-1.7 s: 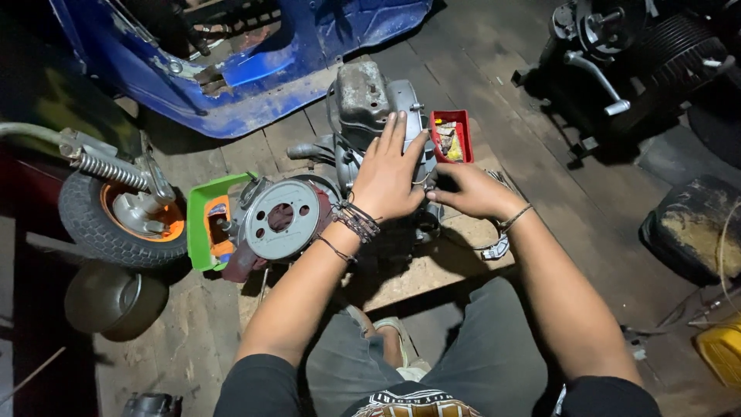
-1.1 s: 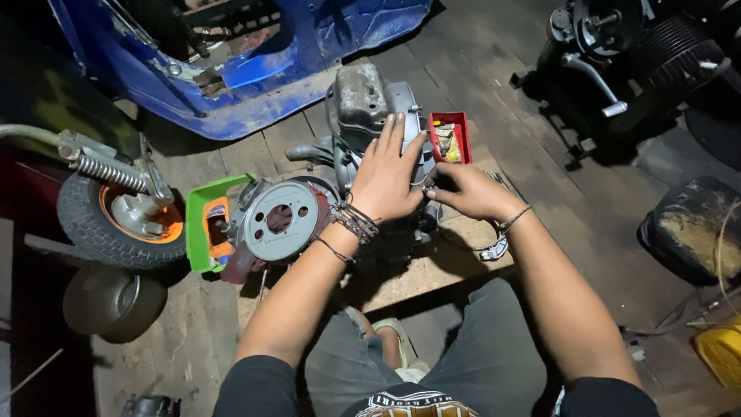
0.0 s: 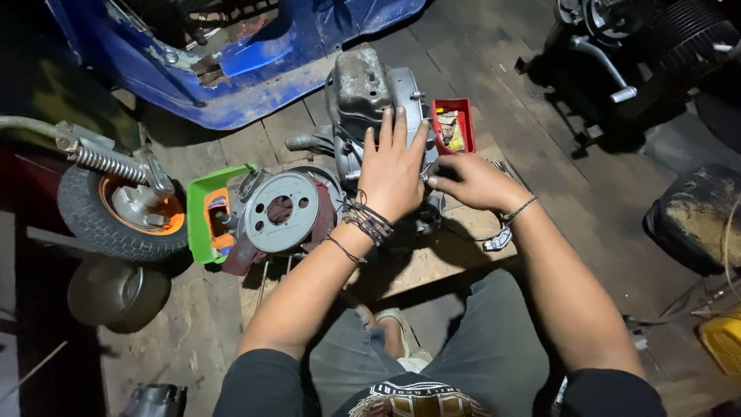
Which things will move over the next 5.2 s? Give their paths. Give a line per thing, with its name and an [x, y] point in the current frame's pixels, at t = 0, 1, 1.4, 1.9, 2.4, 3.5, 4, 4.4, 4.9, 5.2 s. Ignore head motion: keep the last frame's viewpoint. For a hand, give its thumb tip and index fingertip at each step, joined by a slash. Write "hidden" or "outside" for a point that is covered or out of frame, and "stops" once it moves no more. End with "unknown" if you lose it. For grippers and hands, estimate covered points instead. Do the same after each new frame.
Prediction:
small metal bolt: hidden hidden hidden hidden hidden [468, 143] [500, 155] [499, 139] [472, 124] [472, 125]
left hand: [414, 179]/[422, 122] [414, 178]/[423, 119] [417, 176]/[421, 118] [415, 175]/[420, 118] [413, 174]/[421, 118] [461, 151]/[462, 139] [488, 157]/[504, 143] [490, 142]/[506, 127] [457, 129]/[468, 117] [460, 134]/[472, 121]
right hand: [433, 185]/[440, 181] [434, 187]/[439, 170] [442, 188]/[445, 168] [439, 183]/[445, 174] [449, 183]/[449, 165] [509, 133]/[504, 138] [576, 163]/[576, 163] [560, 167]/[558, 173] [527, 158]/[529, 159] [519, 178]/[528, 176]

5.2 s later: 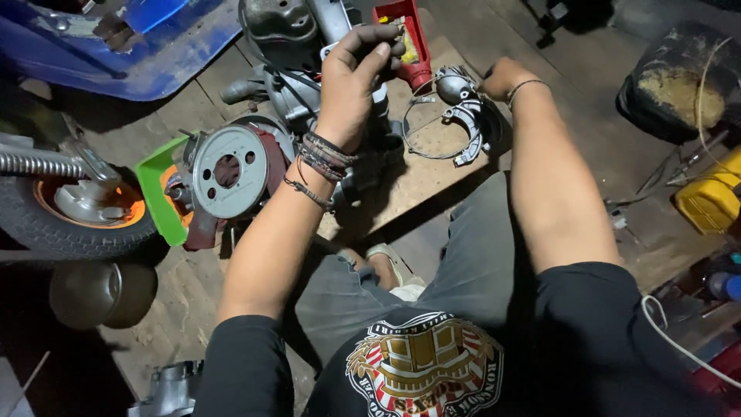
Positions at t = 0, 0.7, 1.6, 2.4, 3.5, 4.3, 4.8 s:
small metal bolt: [396, 36] [390, 44] [289, 43] [330, 54] [332, 59] stops
thin steel cable: [406, 132] [404, 118] hidden [299, 33] [283, 39] [338, 83] [338, 84]
left hand: [385, 51]/[395, 31] [380, 53]/[390, 33] [289, 58]/[276, 30] [323, 68]/[324, 55] [325, 74]/[325, 65] [328, 76]/[325, 61] [334, 82]/[322, 71]
right hand: [482, 92]/[493, 89] [478, 76]/[477, 74] outside [382, 40]/[388, 32] [394, 40]/[402, 35] [389, 75]/[360, 49] [391, 79]/[360, 53]

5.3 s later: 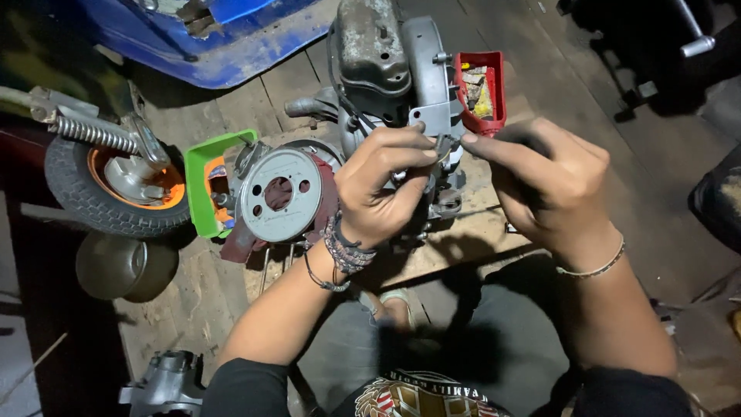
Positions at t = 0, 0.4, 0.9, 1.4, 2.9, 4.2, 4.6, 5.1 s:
small metal bolt: [441, 146] [444, 147] [471, 165] [456, 152] [455, 157] stops
left hand: [428, 170]/[430, 158] [431, 173]/[435, 161] [447, 187]/[466, 170] [453, 168]/[448, 147] [444, 169]/[443, 159] stops
right hand: [491, 165]/[469, 138] [492, 167]/[475, 143] [486, 160]/[480, 138] [477, 155]/[481, 142] [494, 147]/[505, 143] [494, 145]/[513, 147] [486, 151]/[501, 152] [492, 139]/[512, 144]

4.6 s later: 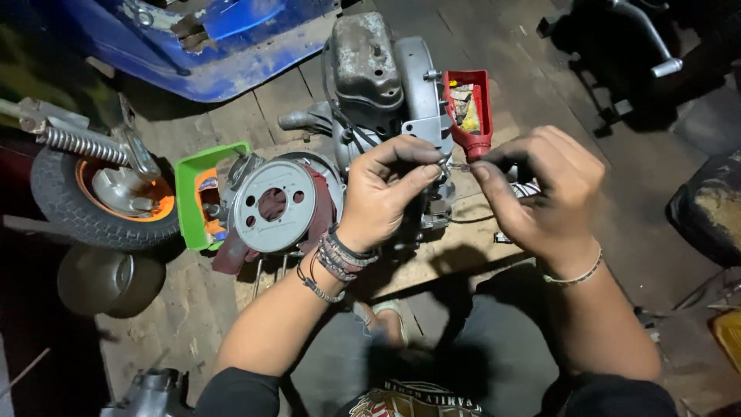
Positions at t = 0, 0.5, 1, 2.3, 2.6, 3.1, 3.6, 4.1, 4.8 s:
thin steel cable: [474, 219] [478, 222] [463, 230] [469, 226] [472, 211] [460, 216] [461, 247] [465, 221] [470, 183]
right hand: [476, 162]/[490, 163] [481, 150]/[500, 155] [467, 182]/[469, 165] [474, 159]/[489, 158] [478, 148]/[494, 151] [459, 182]/[467, 167] [480, 165]/[474, 162] [473, 163]/[475, 156] [477, 149]/[472, 149]

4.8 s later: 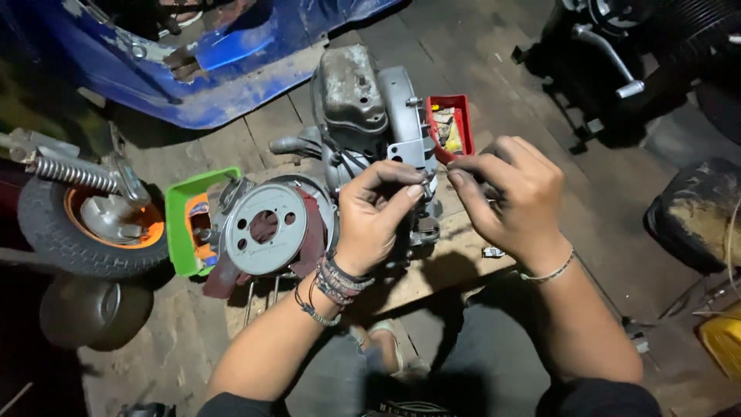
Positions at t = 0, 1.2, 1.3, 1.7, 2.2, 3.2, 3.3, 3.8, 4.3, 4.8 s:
thin steel cable: [452, 199] [434, 258] [434, 262] [452, 230] [448, 236] [434, 254] [437, 253] [448, 222] [454, 227] [436, 252]
right hand: [457, 168]/[452, 167] [443, 199]/[447, 184] [449, 198]/[449, 178] [456, 174]/[457, 168] [451, 185]/[453, 178] [444, 198]/[444, 181] [450, 192]/[453, 174] [452, 183]/[453, 176] [456, 174]/[456, 166] [443, 199]/[444, 184]

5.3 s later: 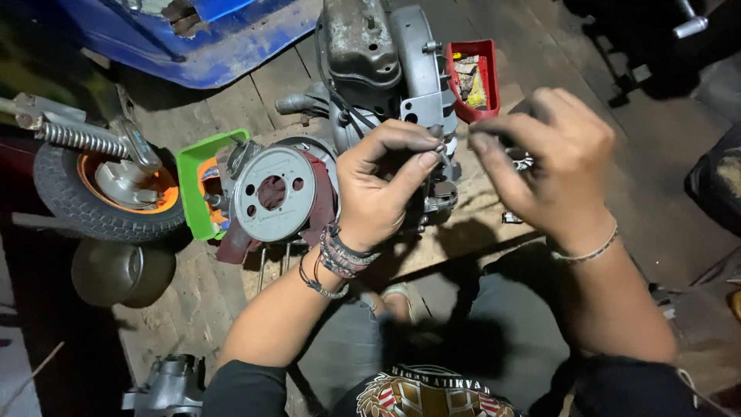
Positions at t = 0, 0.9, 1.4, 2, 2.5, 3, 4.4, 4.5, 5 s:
thin steel cable: [468, 191] [465, 208] [450, 243] [465, 199] [475, 219] [480, 192] [471, 206] [474, 208] [431, 215]
right hand: [475, 130]/[483, 126] [466, 149]/[472, 137] [460, 169]/[464, 151] [467, 151]/[469, 144] [475, 146]/[479, 136] [478, 136]/[481, 129] [473, 140]/[478, 133] [473, 147]/[478, 138] [457, 174]/[465, 150]

